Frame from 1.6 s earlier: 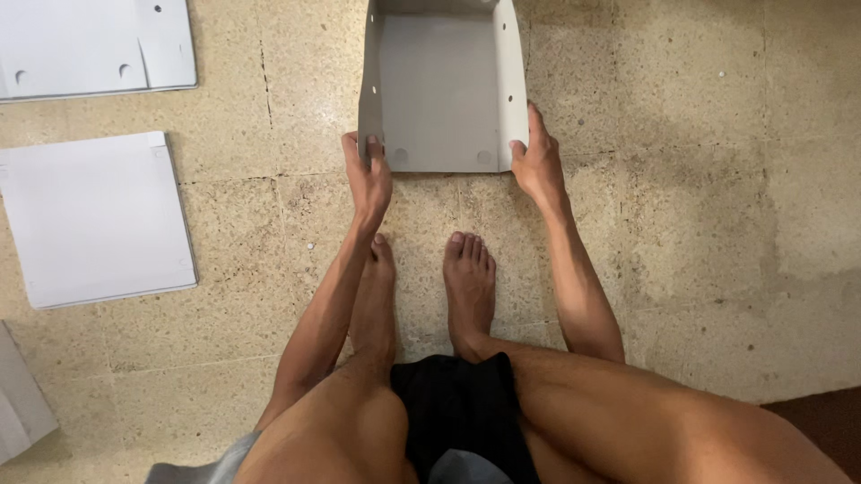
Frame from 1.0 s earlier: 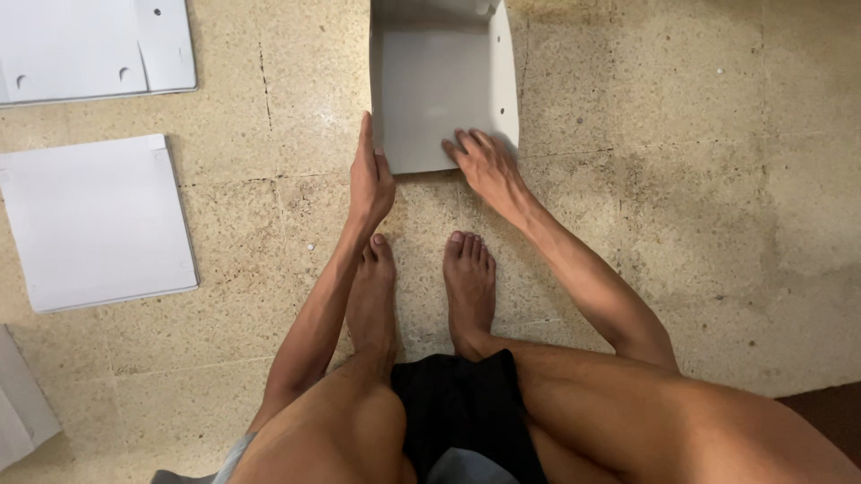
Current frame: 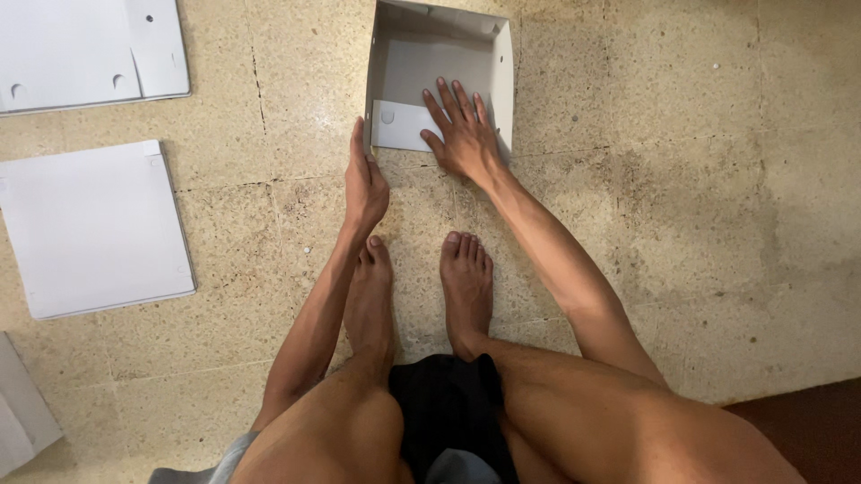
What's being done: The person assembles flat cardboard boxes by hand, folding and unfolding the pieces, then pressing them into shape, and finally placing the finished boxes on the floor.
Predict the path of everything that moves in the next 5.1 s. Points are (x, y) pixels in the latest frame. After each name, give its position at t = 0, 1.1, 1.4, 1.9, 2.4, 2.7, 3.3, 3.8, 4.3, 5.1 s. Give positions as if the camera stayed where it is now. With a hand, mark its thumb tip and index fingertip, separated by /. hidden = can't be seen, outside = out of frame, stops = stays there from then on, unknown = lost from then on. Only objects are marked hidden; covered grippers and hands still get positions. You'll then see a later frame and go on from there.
open white and grey cardboard box: (439, 83) (427, 100) (427, 104) (429, 102) (456, 107) (455, 100) (371, 103) (366, 102) (366, 103) (361, 109)
left hand: (370, 157)/(356, 120) (351, 151)/(332, 107) (345, 148)/(341, 99) (340, 142)/(347, 102) (397, 152)/(396, 149) (396, 137)/(391, 145) (430, 162)/(417, 171) (421, 159)/(415, 169) (424, 159)/(416, 172) (415, 163)/(417, 167)
right hand: (421, 132)/(427, 91) (417, 185)/(407, 173) (416, 188)/(410, 171) (423, 191)/(412, 173) (416, 172)/(418, 150) (429, 166)/(439, 159) (442, 158)/(445, 159) (428, 166)/(431, 170) (420, 163)/(427, 170) (417, 167)/(423, 175)

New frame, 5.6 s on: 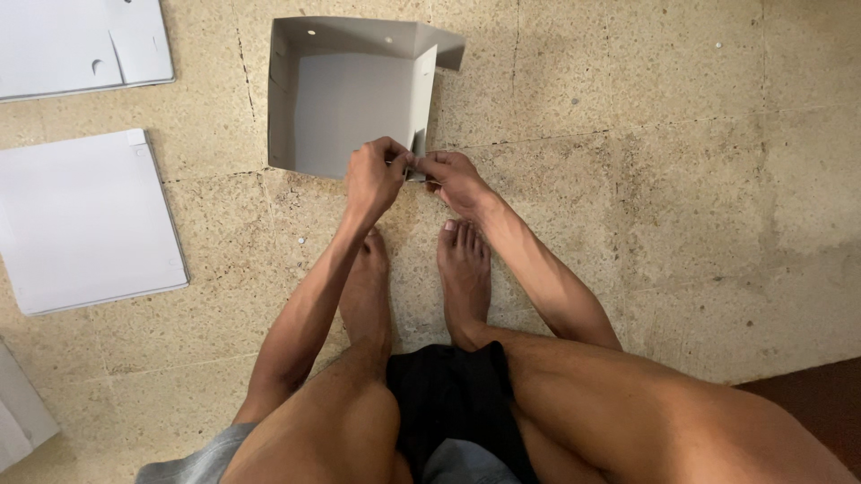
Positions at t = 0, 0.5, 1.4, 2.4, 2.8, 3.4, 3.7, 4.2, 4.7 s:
open white and grey cardboard box: (350, 100) (346, 101) (372, 125) (382, 165) (379, 169) (374, 184) stops
left hand: (409, 159)/(410, 161) (410, 150)/(409, 155) (430, 199)/(423, 194) (406, 65)/(420, 72) (396, 68)/(410, 76) (411, 117)/(403, 103) (403, 110)/(399, 122) (411, 129)/(412, 132) (414, 129)/(415, 136)
right hand: (407, 161)/(418, 169) (416, 154)/(416, 161) (459, 118)/(458, 128) (443, 116)/(449, 130) (438, 125)/(445, 136) (431, 124)/(428, 131) (422, 122)/(422, 134) (425, 123)/(428, 135) (425, 125)/(435, 136)

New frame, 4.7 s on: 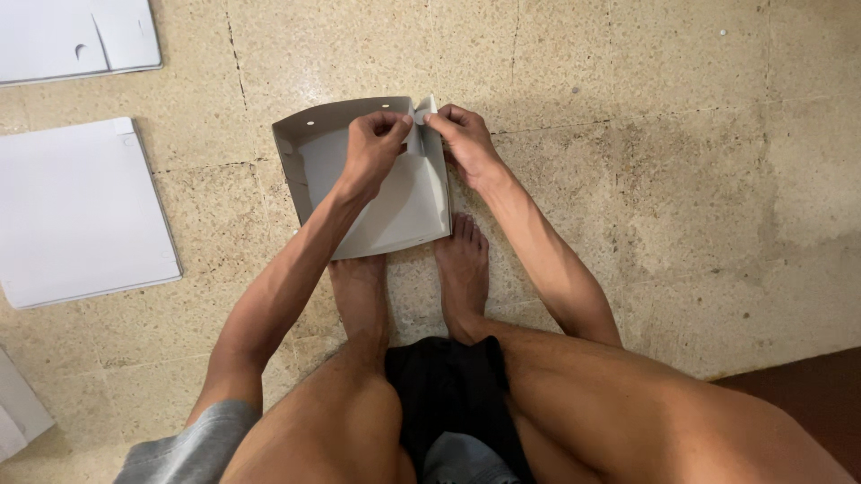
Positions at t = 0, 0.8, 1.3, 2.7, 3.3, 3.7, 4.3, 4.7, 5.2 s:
open white and grey cardboard box: (367, 177) (364, 177) (362, 171) (380, 146) (402, 139) (406, 147) stops
left hand: (410, 118)/(411, 125) (416, 121)/(416, 125) (423, 124)/(422, 125) (302, 100)/(270, 66) (341, 103)/(344, 68) (345, 109)/(347, 97) stops
right hand: (421, 115)/(432, 126) (418, 122)/(423, 132) (430, 117)/(423, 138) (444, 95)/(437, 64) (449, 77)/(447, 67) (446, 87)/(450, 86) (452, 87)/(449, 90) (477, 71)/(448, 86) (474, 70)/(446, 87)

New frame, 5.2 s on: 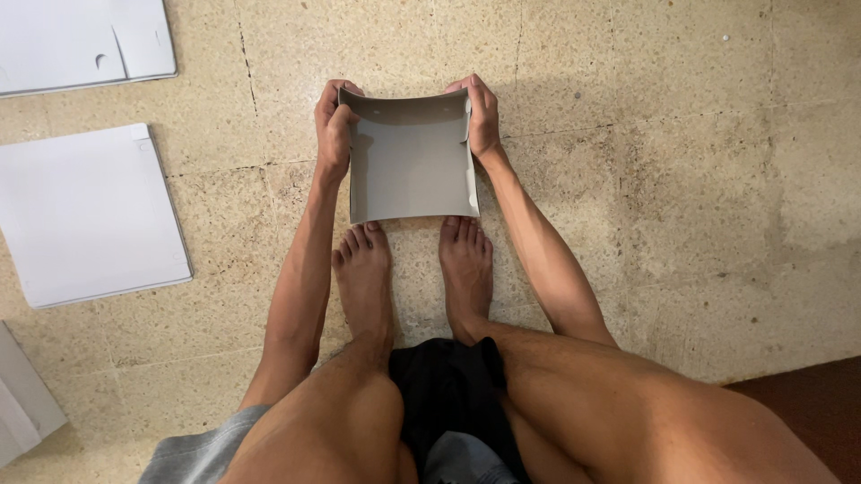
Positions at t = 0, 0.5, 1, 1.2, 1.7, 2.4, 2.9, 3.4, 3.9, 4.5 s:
open white and grey cardboard box: (409, 156) (409, 155) (408, 149) (405, 147) (395, 119) (396, 108) (396, 107) (390, 110) (392, 115) (408, 156)
left hand: (352, 116)/(356, 104) (353, 116)/(356, 103) (344, 103)/(324, 62) (319, 159)/(305, 119) (359, 195)/(337, 157) (354, 182)/(346, 184) (352, 184)/(347, 181) (342, 75)/(286, 35) (324, 65)/(335, 58) (348, 116)/(353, 100)
right hand: (474, 78)/(447, 94) (473, 79)/(447, 94) (490, 81)/(475, 56) (519, 143)/(498, 114) (443, 181)/(455, 138) (459, 164)/(472, 181) (465, 158)/(472, 179) (432, 76)/(473, 47) (456, 83)/(434, 42) (464, 114)/(448, 91)

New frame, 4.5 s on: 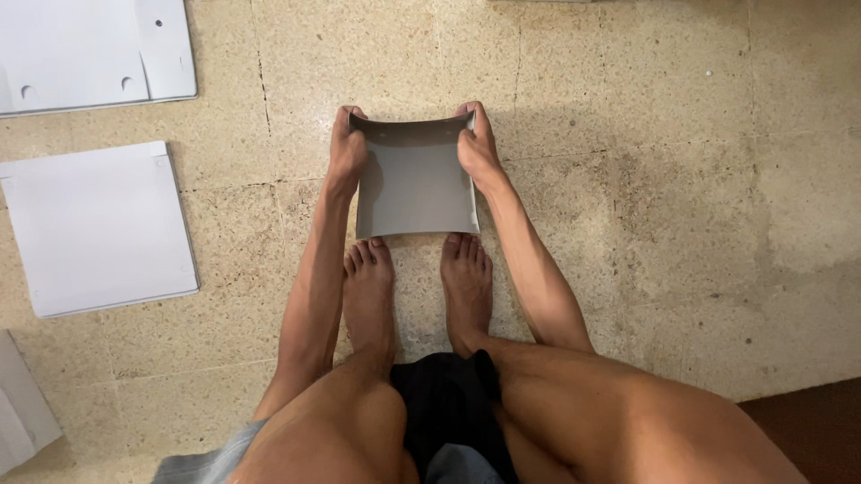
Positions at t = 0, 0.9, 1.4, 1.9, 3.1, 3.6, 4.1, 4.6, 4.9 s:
open white and grey cardboard box: (416, 175) (416, 178) (416, 177) (416, 177) (391, 114) (389, 103) (362, 84) (342, 98) (342, 98)
left hand: (360, 138)/(366, 122) (359, 138)/(371, 121) (358, 140)/(369, 122) (358, 141)/(369, 120) (334, 144)/(327, 127) (362, 173)/(338, 142) (309, 163)/(277, 137) (145, 157)/(109, 132) (159, 164)/(141, 149)
right hand: (469, 137)/(455, 116) (471, 138)/(456, 118) (471, 137)/(457, 117) (471, 137)/(457, 118) (469, 121)/(457, 107) (439, 164)/(456, 137) (426, 150)/(442, 135) (396, 181)/(435, 142) (388, 170)/(449, 138)

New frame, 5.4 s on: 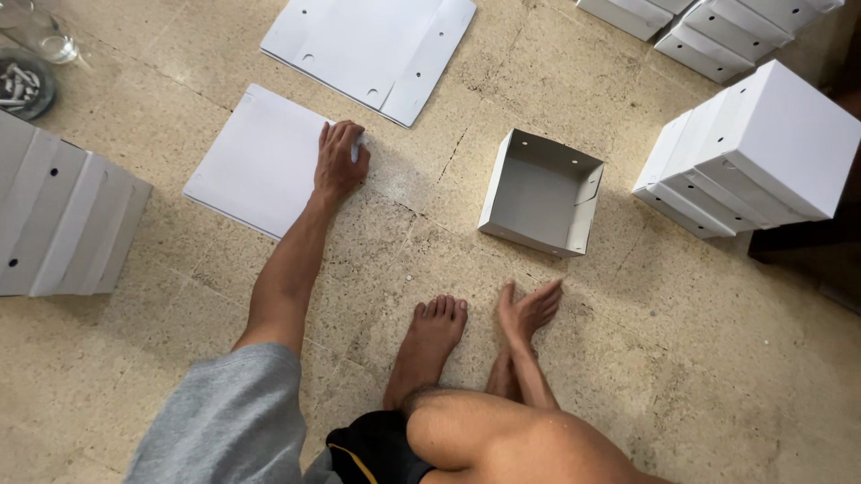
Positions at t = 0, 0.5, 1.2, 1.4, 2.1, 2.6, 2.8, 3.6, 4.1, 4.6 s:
flat square cardboard lid sheet: (272, 161) (272, 161) (272, 161) (272, 161) (272, 161) (272, 161) (272, 161) (258, 166) (228, 166) (301, 140)
left hand: (363, 150)/(364, 132) (362, 147)/(366, 129) (363, 139)/(361, 134) (362, 138)/(362, 132) (364, 139)/(366, 133) (362, 137)/(365, 131) (361, 140)/(365, 132) (344, 134)/(339, 116) (259, 93)/(259, 84) (116, 88)/(141, 92)
right hand: (504, 283)/(558, 281) (500, 292)/(540, 273) (497, 297)/(529, 275) (498, 295)/(531, 273) (499, 296)/(529, 274) (499, 296)/(528, 273) (502, 296)/(528, 273) (505, 306)/(523, 283) (509, 310)/(526, 287) (528, 296)/(541, 275)

